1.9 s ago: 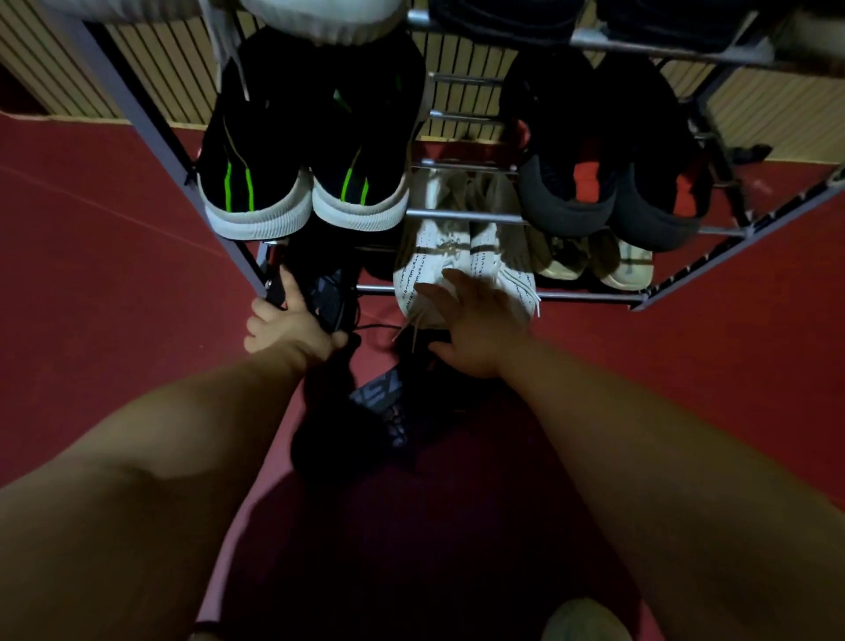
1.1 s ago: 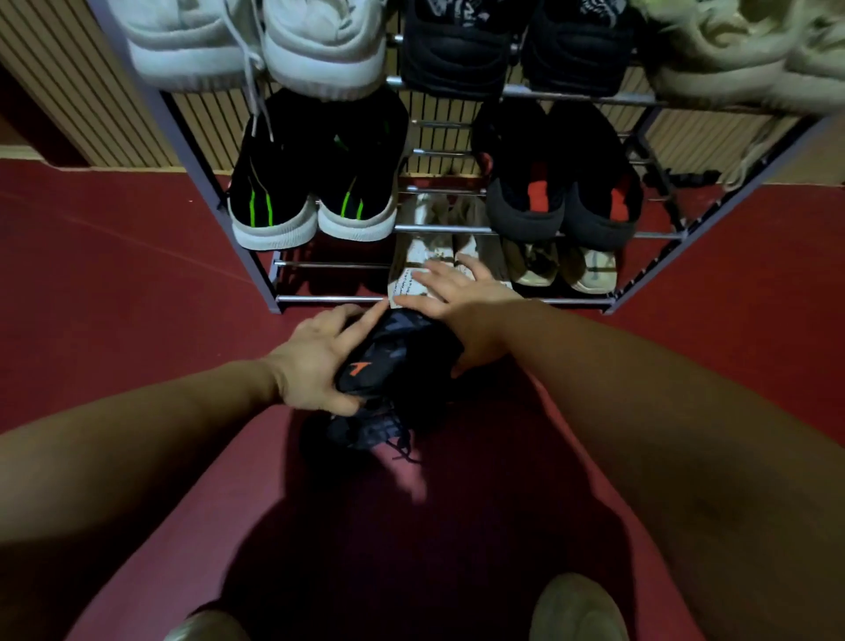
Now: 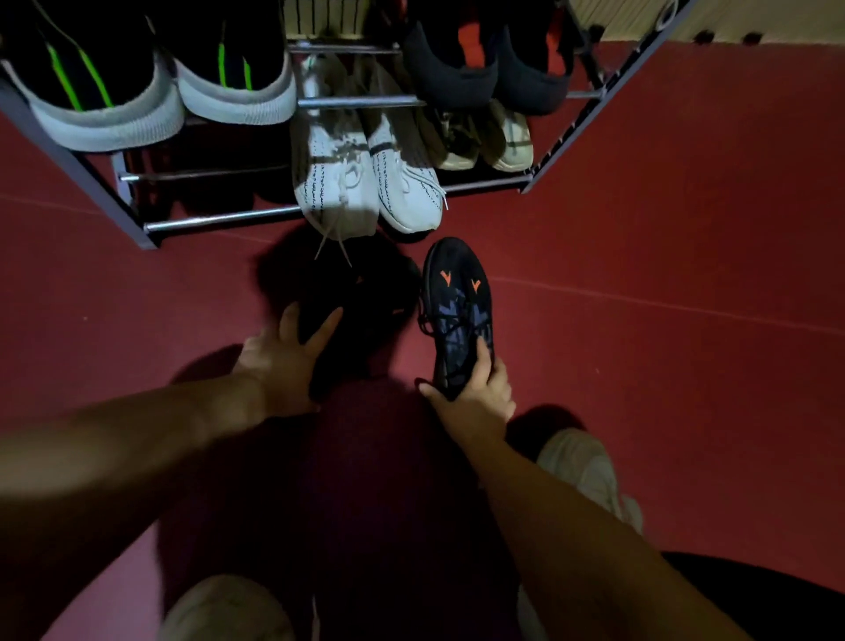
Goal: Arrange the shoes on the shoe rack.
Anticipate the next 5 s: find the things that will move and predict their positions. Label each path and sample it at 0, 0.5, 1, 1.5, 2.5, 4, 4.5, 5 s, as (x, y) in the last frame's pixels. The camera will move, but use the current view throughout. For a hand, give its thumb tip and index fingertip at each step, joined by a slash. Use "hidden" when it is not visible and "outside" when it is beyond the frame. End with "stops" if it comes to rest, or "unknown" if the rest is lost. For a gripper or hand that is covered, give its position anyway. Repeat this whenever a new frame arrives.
black sneaker with orange logo: (457, 317) (553, 317) (453, 225) (289, 178) (266, 205) (261, 195) stops
black sneaker with orange logo: (359, 324) (444, 294) (344, 191) (177, 205) (183, 225) (181, 211) (184, 209) (181, 201)
left hand: (330, 400)/(337, 300) (415, 386)/(423, 286) (352, 306)/(318, 206) (234, 243)/(171, 193) (247, 309)/(210, 222) (181, 256)/(167, 191) (216, 259)/(153, 200) (305, 254)/(273, 180)
right hand: (422, 380)/(484, 336) (488, 362)/(553, 349) (419, 301)/(476, 259) (283, 247)/(313, 186) (269, 268)/(281, 178) (267, 231)/(281, 187) (286, 231)/(278, 191) (370, 214)/(410, 161)

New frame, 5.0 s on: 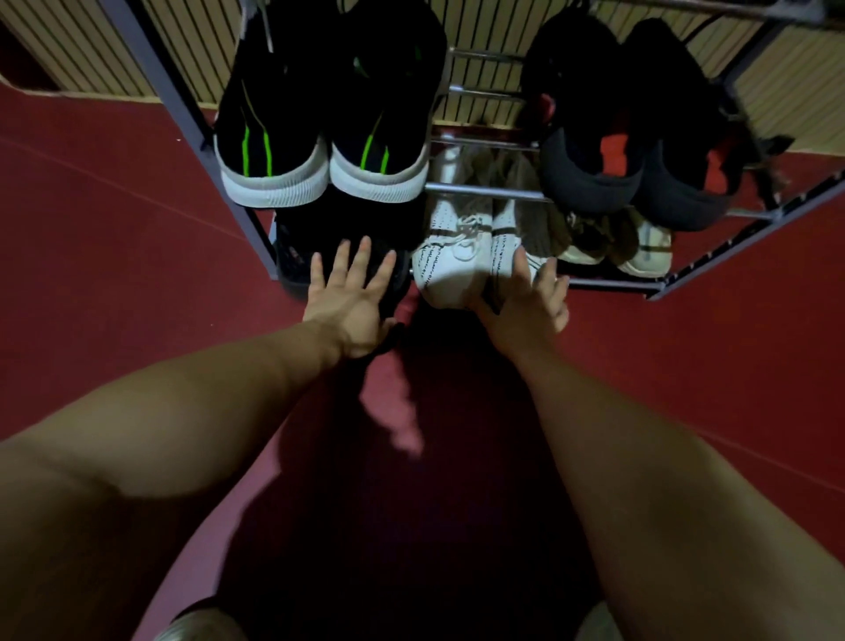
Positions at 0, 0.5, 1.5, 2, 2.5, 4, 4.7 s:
white knit sneaker: (522, 238) (528, 239) (531, 272) (560, 410) (531, 403) (413, 404) (413, 404)
white knit sneaker: (456, 231) (456, 231) (456, 231) (456, 231) (456, 231) (468, 244) (470, 255)
left hand: (396, 315)/(388, 243) (396, 319)/(388, 244) (416, 321)/(431, 249) (444, 353)/(481, 285) (402, 344)/(429, 278) (390, 319)/(385, 251) (397, 350)/(391, 285)
right hand: (469, 291)/(524, 247) (504, 272)/(569, 246) (494, 302)/(560, 256) (550, 451)/(605, 381) (514, 408)/(533, 340) (451, 326)/(501, 265) (444, 307)/(491, 228)

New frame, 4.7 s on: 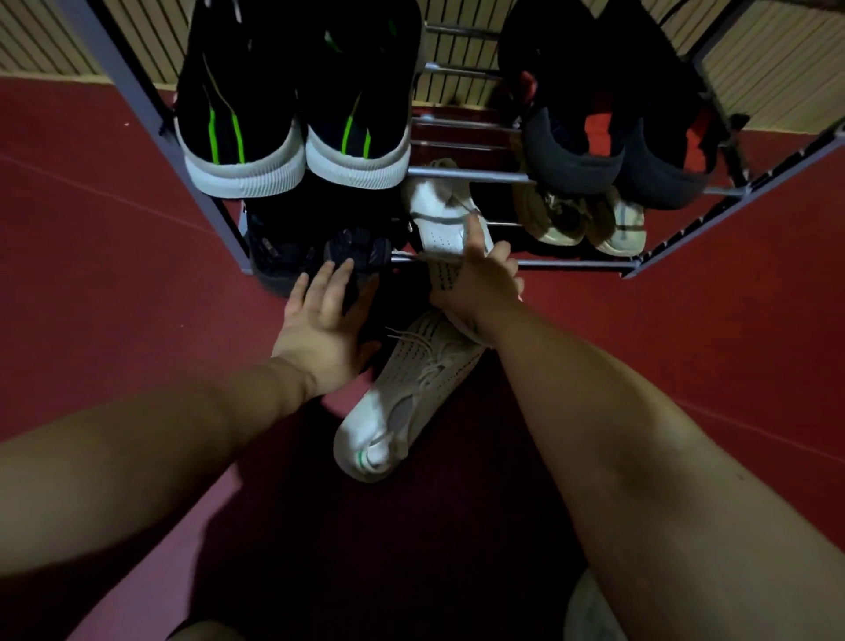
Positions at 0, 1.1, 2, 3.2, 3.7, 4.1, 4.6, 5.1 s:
white knit sneaker: (407, 394) (419, 342) (455, 349) (441, 204) (436, 193) (434, 193) (440, 190) (433, 195)
white knit sneaker: (452, 241) (563, 375) (545, 377) (514, 215) (491, 198) (489, 192) (490, 199) (491, 203)
left hand: (384, 341)/(373, 275) (389, 414)/(384, 329) (417, 432)/(425, 343) (458, 304)/(442, 220) (443, 288)/(414, 206) (444, 290)/(419, 206) (467, 279)/(443, 186) (498, 276)/(499, 228)
right hand: (428, 295)/(472, 213) (560, 412)/(510, 365) (495, 417)/(547, 382) (490, 281)/(512, 238) (471, 243)/(484, 217) (467, 223)/(475, 225) (505, 228)/(514, 220) (554, 240)/(568, 218)

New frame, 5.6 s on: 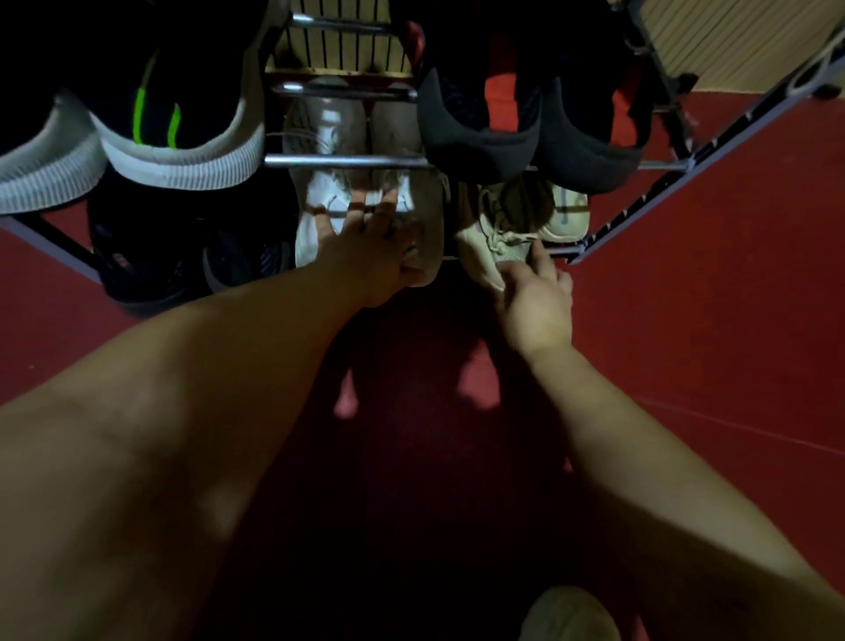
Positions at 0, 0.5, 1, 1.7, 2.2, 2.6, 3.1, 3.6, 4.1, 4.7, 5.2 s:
white knit sneaker: (407, 185) (406, 187) (412, 203) stops
beige sneaker with grey trim: (499, 235) (498, 252) (514, 313) (562, 425) (556, 434) (556, 434) (556, 434) (556, 434) (556, 434) (567, 422) (588, 374)
beige sneaker with grey trim: (564, 211) (564, 211) (564, 211) (564, 211) (553, 205) (539, 216) (522, 230) (534, 256) (514, 414) (502, 384) (515, 363)
left hand: (422, 267)/(418, 214) (421, 268)/(417, 215) (422, 270)/(421, 218) (438, 360)/(472, 295) (430, 424)/(415, 327) (431, 422)/(413, 329) (431, 423)/(414, 327) (429, 423)/(415, 327) (401, 325)/(378, 299) (459, 468)/(452, 358) (483, 441)/(468, 344)
right hand: (492, 286)/(501, 257) (474, 282)/(523, 232) (463, 318)/(533, 252) (533, 447)/(503, 399) (528, 244)/(577, 202) unknown

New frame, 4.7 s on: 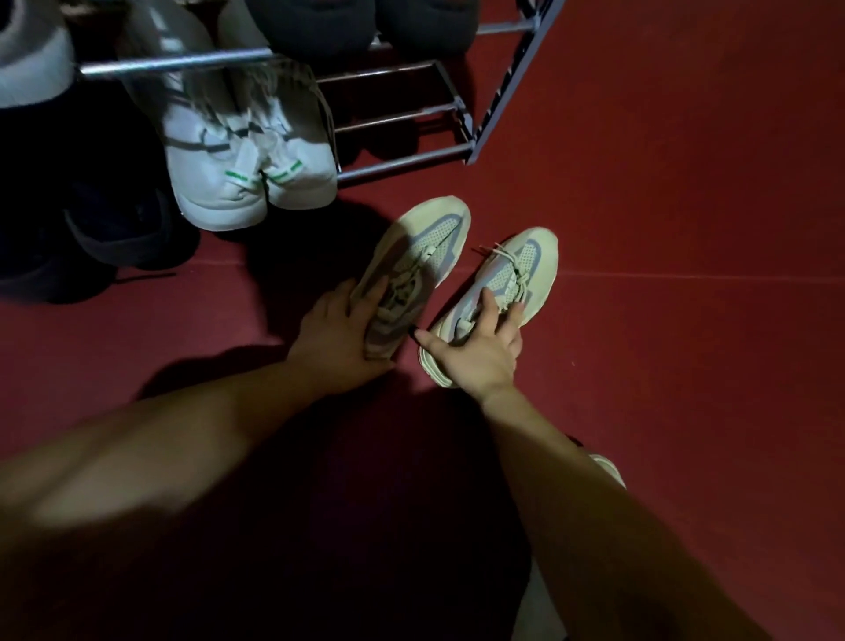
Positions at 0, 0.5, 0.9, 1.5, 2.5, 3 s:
beige sneaker with grey trim: (491, 304) (493, 248) (467, 164) (452, 142) (448, 123) (447, 116)
beige sneaker with grey trim: (413, 271) (409, 236) (371, 150) (389, 143) (394, 119) (396, 119)
left hand: (401, 366)/(372, 273) (407, 325)/(379, 251) (414, 237)/(367, 179) (426, 250)/(372, 173) (416, 185)/(373, 123) (409, 184)/(371, 121)
right hand: (418, 326)/(488, 285) (459, 322)/(487, 255) (470, 233)/(468, 161) (437, 222)/(460, 167) (451, 171)/(442, 113) (445, 171)/(442, 107)

